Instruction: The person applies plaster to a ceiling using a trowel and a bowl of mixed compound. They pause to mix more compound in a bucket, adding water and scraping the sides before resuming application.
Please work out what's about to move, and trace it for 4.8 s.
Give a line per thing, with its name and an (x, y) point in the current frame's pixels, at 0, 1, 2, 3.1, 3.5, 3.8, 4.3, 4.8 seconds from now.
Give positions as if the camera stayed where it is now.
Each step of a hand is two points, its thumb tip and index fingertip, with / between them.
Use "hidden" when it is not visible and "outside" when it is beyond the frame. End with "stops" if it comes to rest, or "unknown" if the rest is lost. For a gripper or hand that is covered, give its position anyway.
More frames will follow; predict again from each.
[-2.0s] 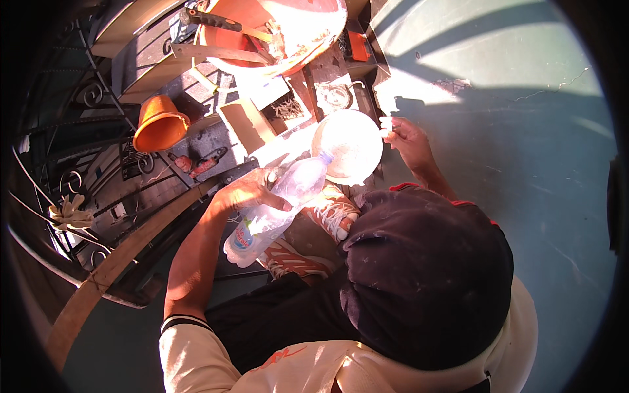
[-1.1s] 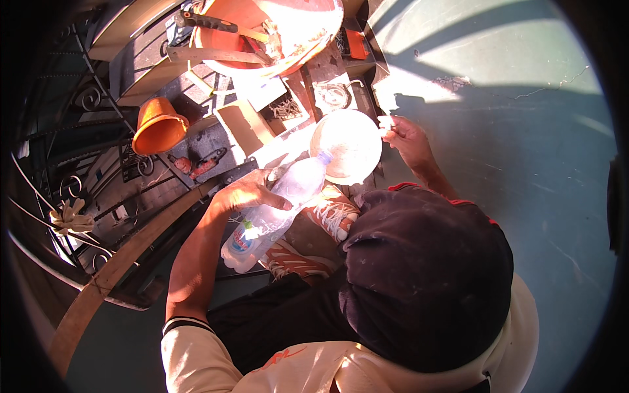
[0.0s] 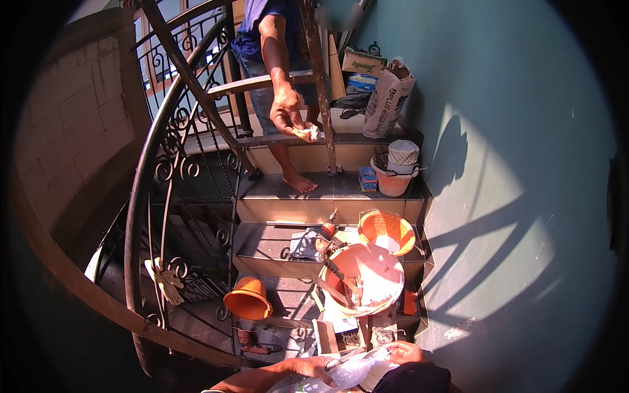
clear plastic water bottle: (339, 374) (362, 362) (411, 341) (416, 237) stops
plaster-stained putty knife: hidden hidden (363, 322) (303, 296) (311, 289) (344, 307) (425, 334) (416, 360)
small pale blue bottle cap: hidden hidden (446, 314) (433, 217) (435, 212) stops
left hand: (335, 386)/(346, 373) (345, 371)/(355, 357) (372, 359)/(375, 332) (313, 302)/(311, 313) (317, 292)/(325, 305) (354, 309)/(369, 315) (365, 362)/(353, 360) (362, 376)/(355, 372)
right hand: (387, 358)/(384, 349) (383, 353)/(379, 348) (445, 320)/(446, 311) (427, 217)/(437, 212) (439, 218)/(453, 212) (388, 336)/(385, 324) (413, 354)/(414, 350) (410, 372)/(415, 369)

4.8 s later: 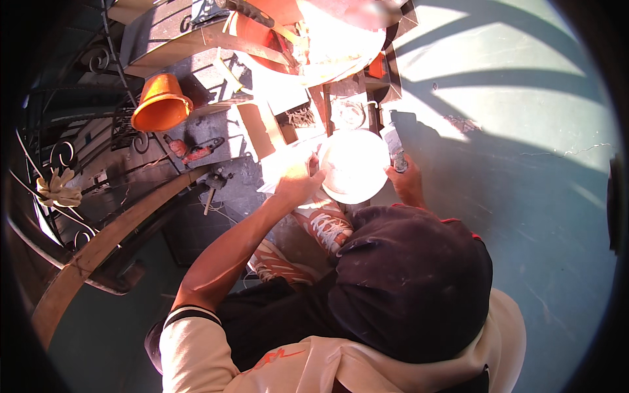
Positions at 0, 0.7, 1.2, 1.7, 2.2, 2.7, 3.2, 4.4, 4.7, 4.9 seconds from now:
white mixing bowl: (355, 166) (362, 103) (304, 40) (201, 13) (177, 34) (168, 44) (183, 8) outside stops
plaster-stained putty knife: (394, 149) (471, 109) (456, 98) (447, 33) outside outside outside outside outside outside
left hand: (325, 173)/(314, 164) (322, 129)/(310, 92) (259, 73)/(241, 44) (149, 58)/(149, 45) (129, 70)/(129, 62) (117, 72)/(126, 63) (136, 25)/(141, 22) outside outside outside
right hand: (387, 167)/(393, 162) (430, 118)/(443, 128) (450, 109)/(439, 109) (445, 52)/(440, 46) outside outside outside outside outside outside

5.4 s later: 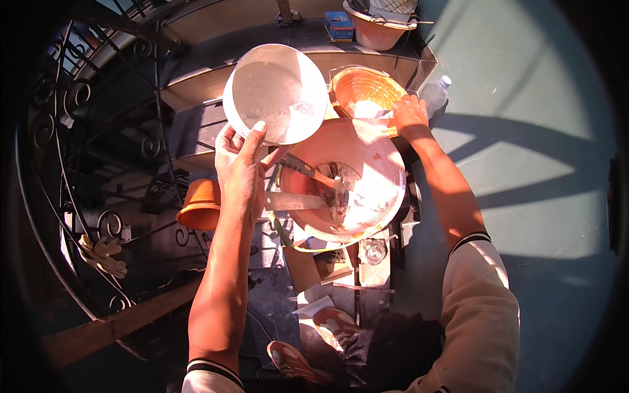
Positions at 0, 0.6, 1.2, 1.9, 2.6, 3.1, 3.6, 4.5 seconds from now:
white mixing bowl: (276, 95) (268, 98) (270, 97) (298, 96) (279, 121) (273, 125) (265, 124) (266, 121)
plaster-stained putty knife: (385, 115) (376, 110) (369, 108) (394, 97) (340, 136) (350, 138) (394, 109) (376, 112)
left hand: (262, 123)/(248, 116) (257, 127)/(237, 120) (259, 126)/(242, 118) (287, 125)/(265, 113) (269, 161)/(242, 140) (266, 167)/(239, 145) (255, 164)/(232, 147) (256, 159)/(234, 145)
right hand: (394, 111)/(397, 110) (384, 112)/(383, 112) (376, 112)/(379, 110) (416, 114)/(418, 99) (377, 157)/(372, 135) (384, 160)/(382, 133) (404, 111)/(409, 105) (386, 112)/(384, 113)

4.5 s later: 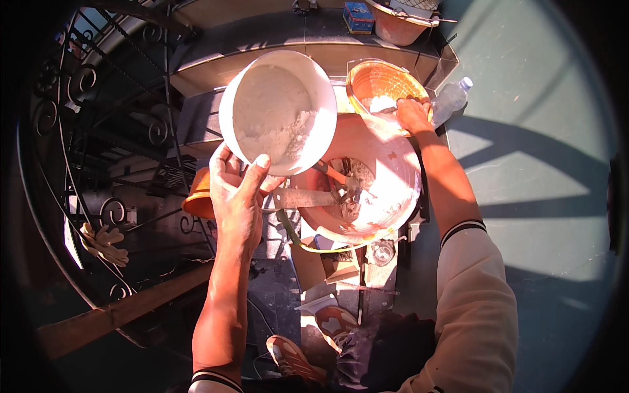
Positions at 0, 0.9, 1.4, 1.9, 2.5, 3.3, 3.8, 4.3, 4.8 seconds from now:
white mixing bowl: (278, 113) (280, 115) (257, 135) (189, 277) (210, 293) (213, 294) (212, 291) (218, 291) (218, 289)
plaster-stained putty knife: (392, 108) (412, 94) (328, 149) (237, 272) (250, 288) (253, 278) (252, 307) (252, 300) (257, 296)
left hand: (266, 154)/(243, 137) (269, 155)/(245, 137) (241, 183)/(216, 153) (188, 313)/(171, 281) (219, 325)/(201, 301) (224, 327)/(204, 306) (220, 324)/(202, 302) stops
right hand: (403, 109)/(400, 110) (428, 110)/(428, 98) (377, 173)/(365, 146) (275, 282)/(254, 268) (275, 294)/(259, 283) (277, 288)/(263, 273) (276, 310)/(261, 304) (276, 301)/(260, 296) (280, 302)/(266, 291)

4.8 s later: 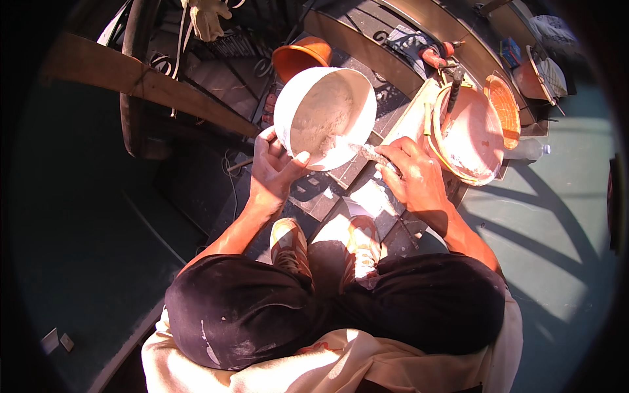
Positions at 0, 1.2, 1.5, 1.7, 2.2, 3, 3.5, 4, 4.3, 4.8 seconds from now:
white mixing bowl: (325, 119) (326, 113) (327, 115) (328, 117) (328, 116) (328, 111) (329, 112) (326, 111) (324, 106) (273, 79)
plaster-stained putty knife: (366, 150) (358, 157) (363, 150) (363, 152) (370, 140) (369, 131) (364, 151) (372, 132) (362, 140) (362, 138)
left hand: (308, 153)/(284, 126) (309, 150)/(283, 123) (310, 151)/(285, 123) (309, 152)/(286, 124) (311, 153)/(286, 126) (312, 149)/(285, 122) (315, 154)/(286, 123) (312, 153)/(284, 122) (311, 151)/(281, 121) (260, 121)/(238, 112)
right hand: (385, 169)/(382, 150) (383, 174)/(378, 156) (386, 169)/(382, 152) (384, 174)/(379, 158) (391, 163)/(386, 147) (387, 158)/(379, 143) (382, 170)/(381, 151) (393, 159)/(388, 141) (383, 165)/(376, 148) (381, 156)/(380, 135)

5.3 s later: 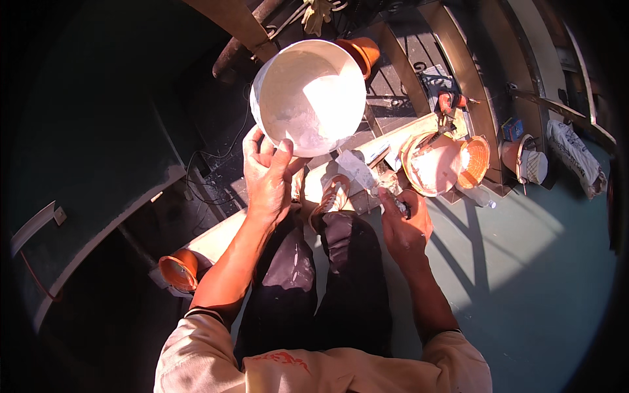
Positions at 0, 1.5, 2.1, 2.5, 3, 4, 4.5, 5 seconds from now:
white mixing bowl: (309, 98) (75, 316) hidden hidden hidden hidden (105, 355) (193, 359)
plaster-stained putty knife: (374, 184) outside outside hidden hidden outside outside (219, 378)
left hand: (287, 140)/(270, 122) (109, 351)/(88, 314) (95, 377)/(69, 334) unknown
right hand: (391, 211)/(385, 191) outside outside unknown

